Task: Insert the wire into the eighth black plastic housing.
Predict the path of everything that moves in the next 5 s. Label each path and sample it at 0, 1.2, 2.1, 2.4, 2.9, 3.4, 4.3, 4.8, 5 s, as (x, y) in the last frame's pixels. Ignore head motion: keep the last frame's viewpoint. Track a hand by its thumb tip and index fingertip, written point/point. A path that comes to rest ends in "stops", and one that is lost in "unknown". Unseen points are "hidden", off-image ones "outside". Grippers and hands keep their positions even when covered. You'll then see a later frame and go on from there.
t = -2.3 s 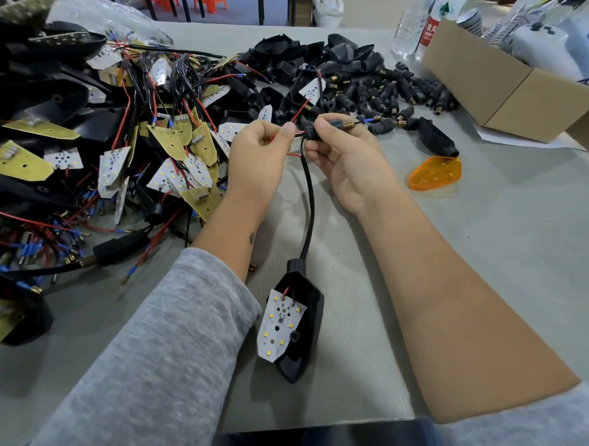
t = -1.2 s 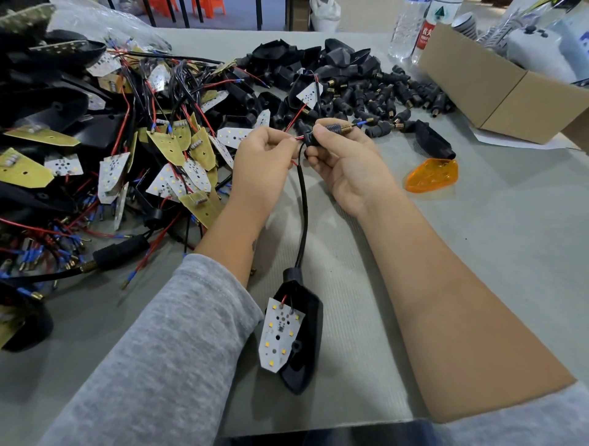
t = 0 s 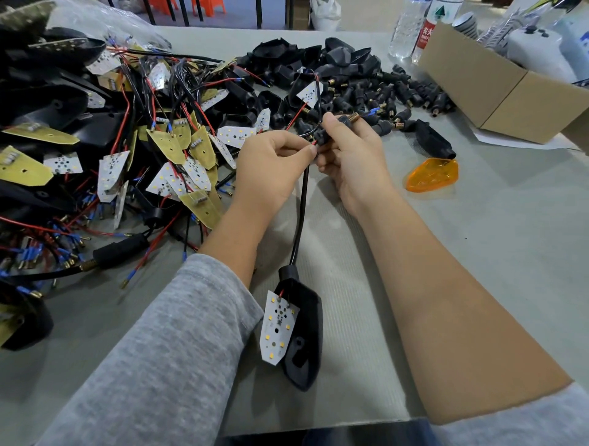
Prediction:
black lamp housing with wired LED board: (295, 329) (298, 315) (286, 304) (283, 305) (281, 292) (283, 288) (283, 248) (287, 238) (287, 237)
left hand: (310, 149)/(315, 149) (315, 156)/(320, 160) (307, 152)/(309, 154) (300, 145)/(303, 151) (304, 144)/(309, 165) (308, 141)/(320, 156) (312, 144)/(324, 166) stops
right hand: (323, 119)/(325, 129) (321, 135)/(327, 137) (317, 135)/(319, 135) (309, 135)/(312, 137) (327, 115)/(331, 135) (315, 121)/(322, 140) (327, 115)/(330, 133) (317, 120)/(324, 136) (311, 124)/(319, 142)

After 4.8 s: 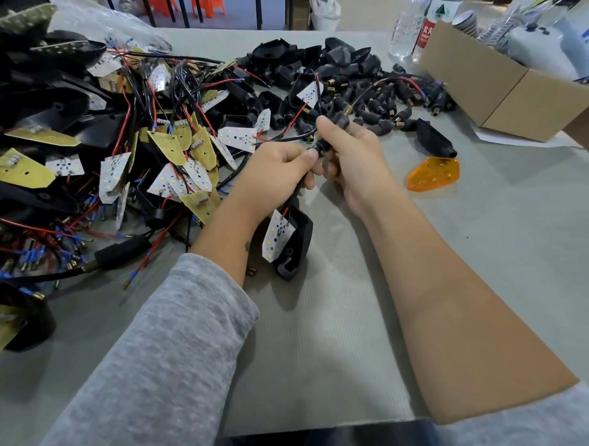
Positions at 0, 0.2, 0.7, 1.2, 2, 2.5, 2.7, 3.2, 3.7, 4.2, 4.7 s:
black lamp housing with wired LED board: (288, 239) (289, 238) (287, 211) (295, 198) (299, 161) (293, 154) (293, 153) (286, 139) (271, 133) (266, 133) (248, 121)
black rubber stalk with brass thread: (333, 131) (330, 130) (347, 128) (338, 128) (358, 122) (344, 121) (343, 123) (347, 117) (333, 125) (328, 127) (316, 122)
left hand: (312, 149)/(321, 174) (312, 146)/(323, 170) (310, 156)/(319, 179) (311, 146)/(324, 165) (301, 133)/(302, 132) (280, 132)/(286, 137) (280, 131)/(288, 137) (278, 128)/(265, 131) (257, 122)/(258, 120) (254, 120)/(254, 114) (243, 113)/(246, 121)
right hand: (318, 121)/(324, 137) (311, 124)/(319, 143) (338, 111)/(342, 129) (324, 117)/(325, 135) (351, 106)/(345, 120) (309, 136)/(327, 118) (306, 145)/(328, 117) (310, 133)/(329, 108) (363, 114)/(345, 117) (363, 120)/(358, 119) (362, 119)/(350, 122)

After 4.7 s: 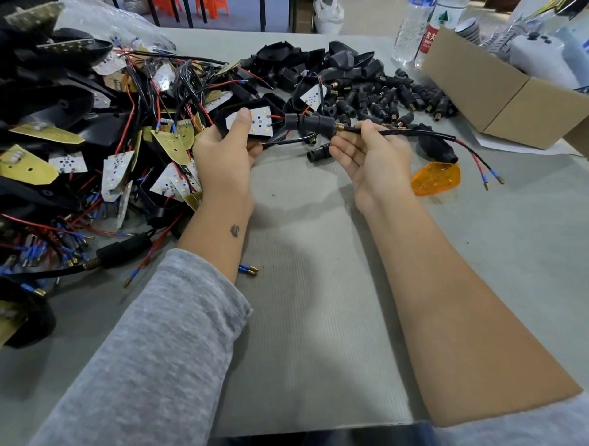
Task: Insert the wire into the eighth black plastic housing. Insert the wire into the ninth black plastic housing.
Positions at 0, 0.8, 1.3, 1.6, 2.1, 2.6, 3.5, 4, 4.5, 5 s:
black lamp housing with wired LED board: (251, 122) (244, 122) (169, 94) (135, 106) outside outside hidden hidden hidden hidden
black rubber stalk with brass thread: (318, 125) (311, 133) (251, 116) (225, 134) outside hidden hidden hidden hidden hidden
white LED board with black cable: (235, 137) (235, 137) (235, 137) (235, 137) (235, 137) (235, 137) (235, 137) (265, 96) (416, 123) (411, 124)
left hand: (247, 115)/(250, 123) (240, 107)/(248, 114) (160, 70)/(189, 83) (135, 85)/(172, 98) outside outside (285, 164)/(290, 158) (284, 163)/(293, 154) (289, 145)/(297, 113) (300, 135)/(299, 156)
right hand: (364, 123)/(353, 126) (336, 124)/(321, 123) (283, 122)/(274, 155) (266, 144)/(266, 141) outside/(1, 120) outside (307, 157)/(290, 132) (309, 153)/(293, 145) (368, 116)/(368, 104) (380, 104)/(368, 99)

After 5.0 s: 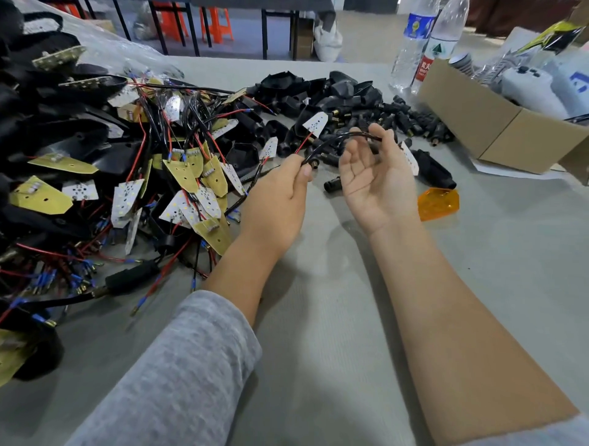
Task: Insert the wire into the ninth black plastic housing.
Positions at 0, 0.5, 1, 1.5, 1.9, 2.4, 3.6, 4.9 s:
white LED board with black cable: (410, 159) (443, 148) (371, 169) (358, 160) (361, 163) (366, 166) (442, 152) (451, 208)
black plastic housing shell: (433, 171) (433, 171) (440, 150) (425, 174) (308, 149) (291, 180) (303, 193) (297, 195)
left hand: (304, 163)/(302, 181) (298, 173)/(303, 181) (278, 161)/(282, 164) (277, 159)/(279, 161) (274, 160)/(296, 158) (285, 143)/(297, 166) (309, 158)/(299, 184) (293, 150)/(298, 176)
right hand: (379, 133)/(368, 129) (394, 135)/(376, 147) (422, 183)/(421, 172) (419, 165)/(423, 158) (310, 164)/(321, 142) (310, 169)/(310, 171) (378, 137)/(369, 143) (310, 168)/(308, 163)

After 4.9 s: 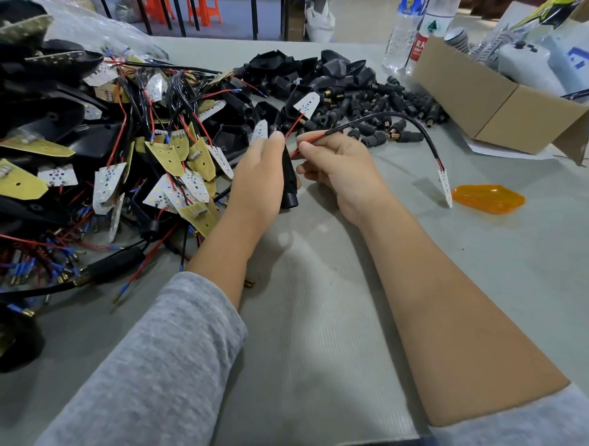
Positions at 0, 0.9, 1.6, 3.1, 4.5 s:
white LED board with black cable: (446, 188) (448, 187) (446, 189) (441, 180) (434, 185)
black plastic housing shell: (287, 177) (282, 155) (293, 135) (310, 150) (305, 160)
left hand: (281, 129)/(288, 158) (277, 124)/(270, 141) (292, 150)/(275, 142) (283, 153)/(282, 166) (294, 171)/(287, 190)
right hand: (300, 149)/(299, 144) (302, 146)/(304, 140) (307, 148)/(311, 153) (343, 141)/(340, 139) (327, 160)/(314, 152)

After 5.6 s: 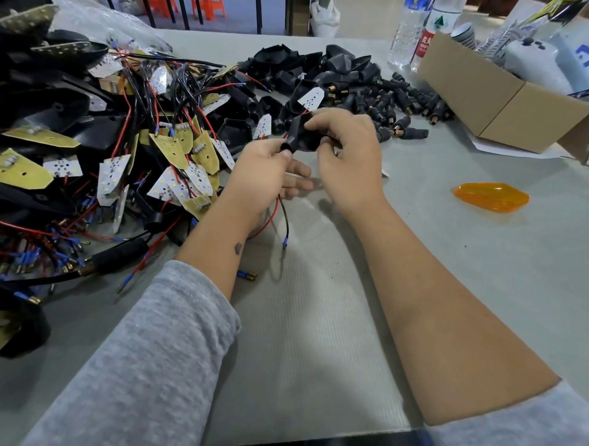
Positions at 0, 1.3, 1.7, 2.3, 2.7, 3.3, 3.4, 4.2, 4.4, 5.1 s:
white LED board with black cable: (383, 173) (347, 133) (354, 128) (350, 119) (329, 129) (324, 130) (324, 130) (351, 129) (376, 120) (377, 142)
black plastic housing shell: (305, 133) (315, 129) (315, 129) (327, 137) (324, 140) (323, 132) (324, 131) (352, 127) (382, 121) (394, 136)
left hand: (283, 150)/(303, 148) (281, 172)/(292, 150) (284, 168)/(299, 147) (295, 154)/(312, 158) (302, 162)/(319, 162) (292, 163)/(306, 158) (292, 162)/(306, 156) (293, 159)/(300, 143) (286, 155)/(288, 129) (285, 167)/(315, 143)
right hand: (332, 149)/(307, 128) (339, 150)/(350, 101) (358, 125)/(356, 111) (354, 122)/(365, 111) (337, 133)/(339, 115) (333, 124)/(338, 116) (334, 125)/(354, 109) (357, 129)/(370, 117) (381, 128)/(398, 127) (376, 152)/(380, 114)

